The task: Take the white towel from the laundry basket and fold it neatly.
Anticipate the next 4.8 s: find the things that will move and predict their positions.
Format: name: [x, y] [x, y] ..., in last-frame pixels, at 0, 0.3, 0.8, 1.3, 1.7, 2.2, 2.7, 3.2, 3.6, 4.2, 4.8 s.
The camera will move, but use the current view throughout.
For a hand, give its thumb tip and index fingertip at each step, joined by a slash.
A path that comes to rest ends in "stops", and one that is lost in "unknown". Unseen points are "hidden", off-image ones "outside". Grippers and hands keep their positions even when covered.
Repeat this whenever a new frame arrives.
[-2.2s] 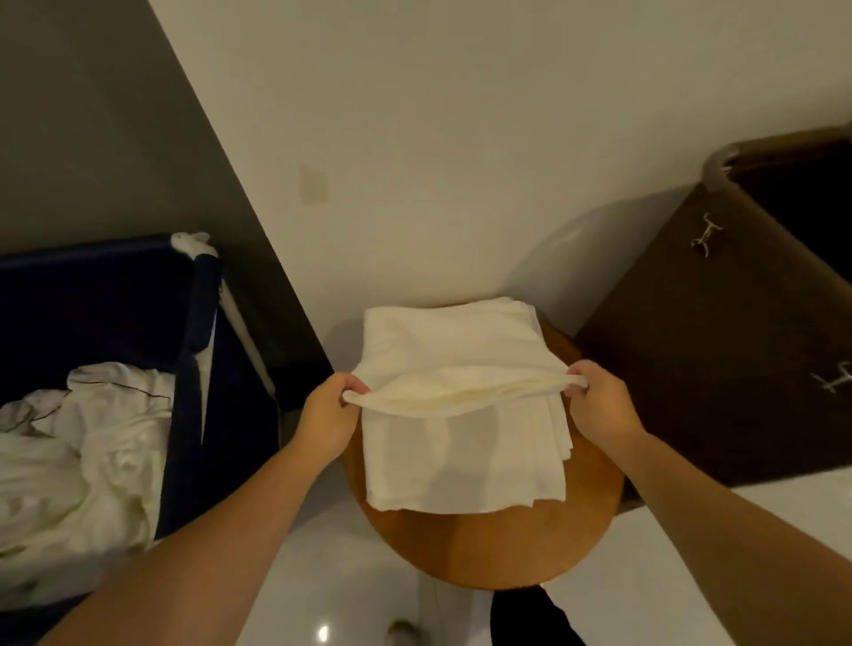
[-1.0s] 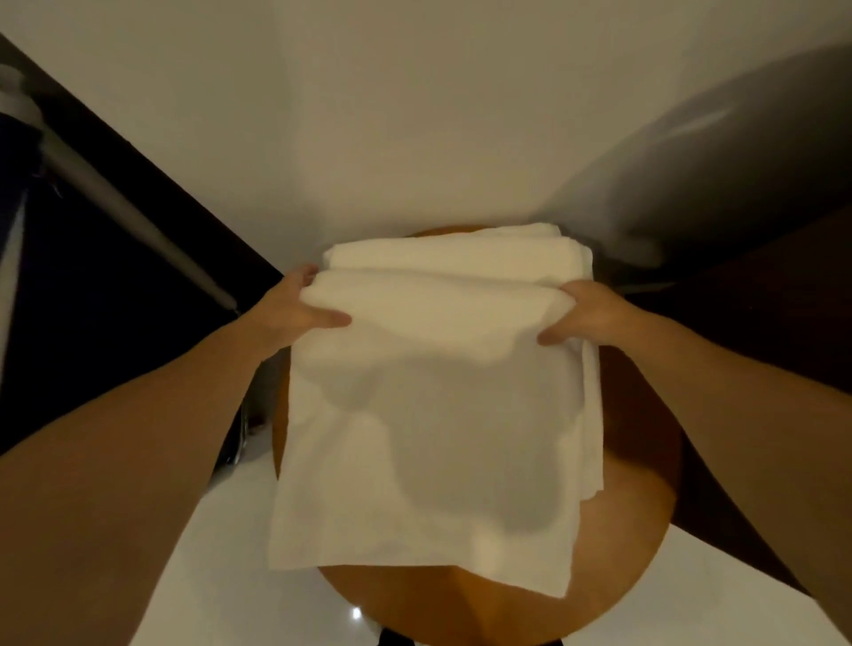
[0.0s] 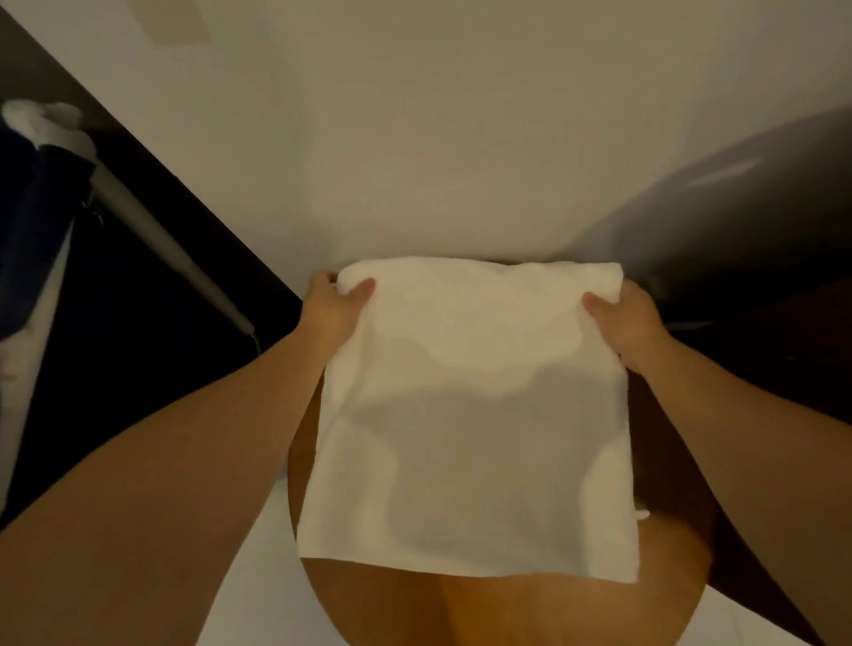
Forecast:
folded white towel: [474, 416] [474, 416] [493, 394] [479, 394] [474, 388] stops
left hand: [372, 272]/[339, 271] [392, 365]/[365, 352] [368, 404]/[343, 379] [379, 503]/[336, 466] [447, 489]/[429, 422] [439, 331]/[409, 280] [388, 409]/[361, 364] outside outside outside outside
right hand: [585, 291]/[598, 285] [565, 372]/[576, 367] [612, 417]/[615, 403] [583, 523]/[624, 488] [474, 497]/[499, 423] [483, 335]/[515, 278] [493, 390]/[526, 349] outside outside outside outside

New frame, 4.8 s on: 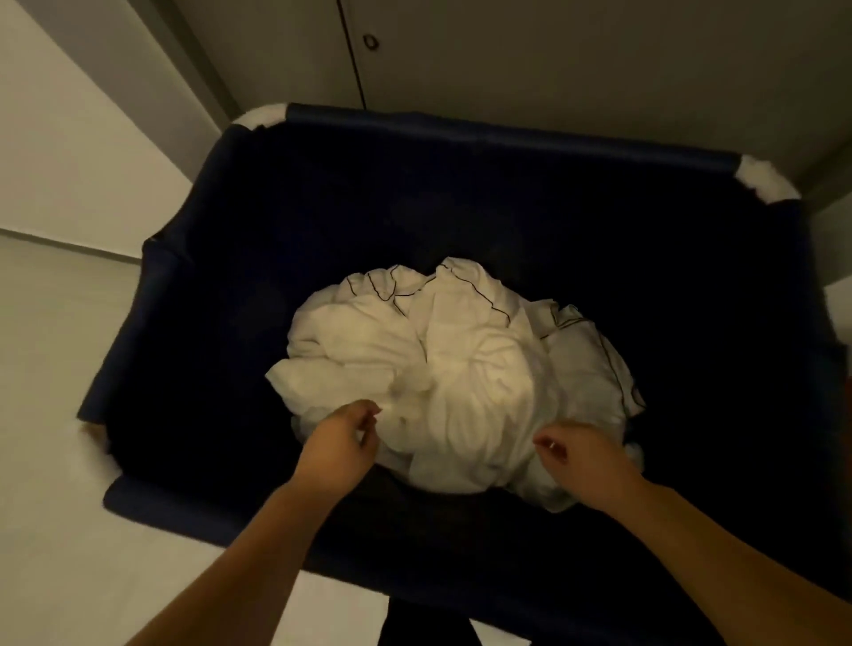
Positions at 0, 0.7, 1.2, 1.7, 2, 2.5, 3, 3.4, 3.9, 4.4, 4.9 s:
white towel: [479, 400] [477, 399] [485, 368] [680, 342] outside outside [775, 292] outside outside outside outside
left hand: [371, 431]/[380, 415] [380, 410]/[389, 402] [413, 383]/[421, 373] [642, 324]/[622, 269] outside/[815, 174] unknown
right hand: [541, 450]/[541, 457] [488, 413]/[496, 415] [552, 316]/[542, 332] [764, 83]/[736, 125] outside unknown

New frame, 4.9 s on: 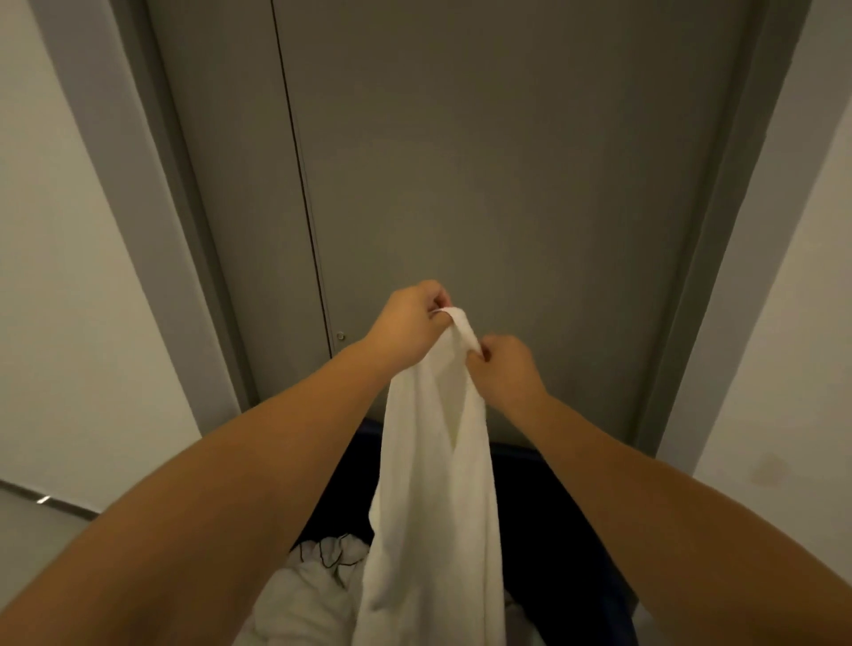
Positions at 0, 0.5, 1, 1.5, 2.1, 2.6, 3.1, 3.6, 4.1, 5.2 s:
white towel: [437, 486] [456, 444] [430, 472] [386, 448] [375, 396] [429, 460] [465, 450] [414, 419] [454, 479] [454, 473]
left hand: [445, 308]/[446, 307] [349, 380]/[341, 385] [433, 339]/[405, 288] [367, 241]/[371, 263] [350, 182]/[354, 203] [402, 335]/[394, 306] [444, 288]/[444, 295] [381, 208]/[385, 210] [432, 366]/[434, 343] [379, 324]/[374, 328]
right hand: [473, 354]/[479, 372] [502, 254]/[505, 264] [434, 305]/[433, 319] [451, 397]/[449, 407] [414, 383]/[419, 404] [471, 320]/[469, 331] [482, 352]/[491, 357] [485, 445]/[473, 445] [458, 339]/[451, 345] [535, 434]/[537, 449]

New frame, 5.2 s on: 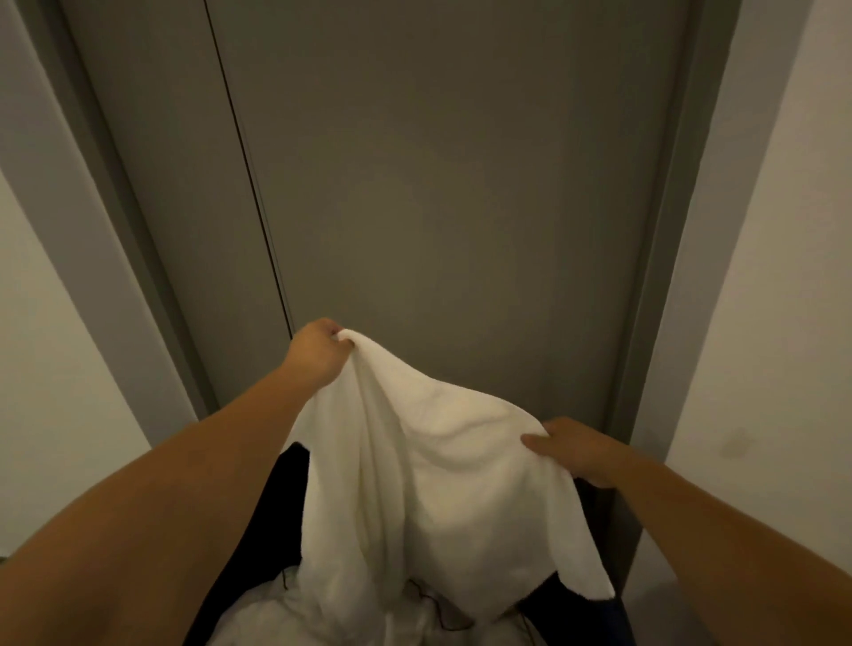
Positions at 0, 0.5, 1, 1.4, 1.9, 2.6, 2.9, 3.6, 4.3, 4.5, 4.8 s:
white towel: [439, 486] [428, 544] [466, 529] [454, 521] [448, 528] [483, 522] [492, 509] [454, 503] [482, 487] [488, 475] [486, 462]
left hand: [348, 338]/[343, 341] [416, 403]/[417, 410] [444, 394]/[453, 385] [458, 389]/[461, 365] [443, 396]/[447, 369] [487, 413]/[477, 407] [478, 386]/[470, 389] [432, 385]/[429, 390] [467, 458]/[470, 450] [461, 498]/[463, 490] [416, 477]/[403, 487]
right hand: [518, 436]/[521, 450] [456, 400]/[450, 395] [477, 391]/[470, 385] [472, 382]/[470, 364] [454, 425]/[460, 408] [507, 372]/[492, 379] [510, 374]/[499, 368] [508, 392]/[513, 384] [483, 283]/[484, 279] [510, 261]/[513, 256] [551, 230]/[553, 229]

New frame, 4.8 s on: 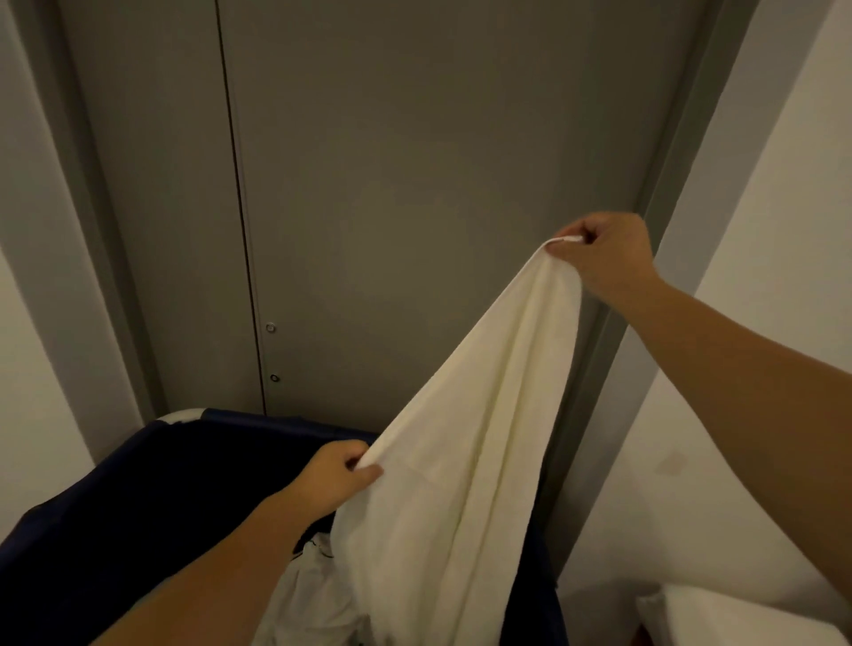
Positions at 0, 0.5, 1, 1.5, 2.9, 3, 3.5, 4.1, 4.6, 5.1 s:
white towel: [459, 459] [436, 460] [423, 427] [408, 468] [375, 544] [370, 557] [371, 565] [369, 492] [369, 518] [399, 565]
left hand: [382, 469]/[369, 478] [308, 503]/[294, 517] [350, 578]/[356, 579] [227, 546]/[253, 526] [176, 480]/[168, 487] [165, 517]/[164, 514] [229, 492]/[251, 483] [353, 388]/[358, 380] [389, 389]/[386, 364] [401, 430]/[382, 409]
right hand: [551, 240]/[553, 240] [528, 224]/[533, 225] [473, 191]/[478, 189] [520, 234]/[530, 231] [547, 402]/[545, 404] [541, 430]/[540, 430] [467, 437]/[468, 444] [387, 393]/[382, 358] [390, 397]/[383, 350] [403, 439]/[389, 412]

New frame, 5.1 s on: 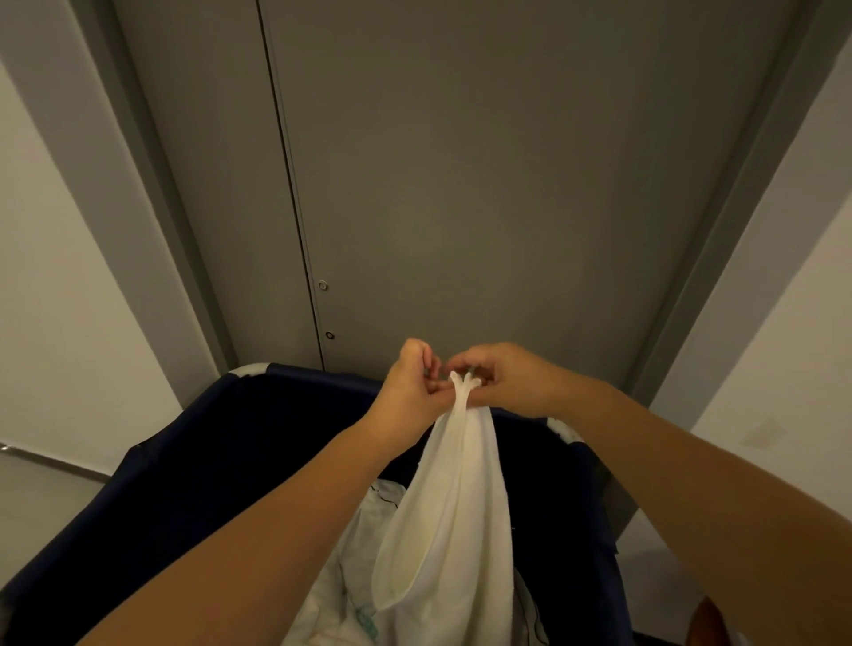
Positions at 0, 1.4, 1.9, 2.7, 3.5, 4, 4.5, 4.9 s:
white towel: [450, 526] [437, 449] [390, 415] [700, 264] hidden hidden hidden outside
left hand: [451, 391]/[431, 369] [300, 303]/[292, 302] [258, 271]/[245, 271] outside unknown
right hand: [453, 400]/[438, 372] [559, 296]/[561, 292] [554, 255]/[559, 254] unknown

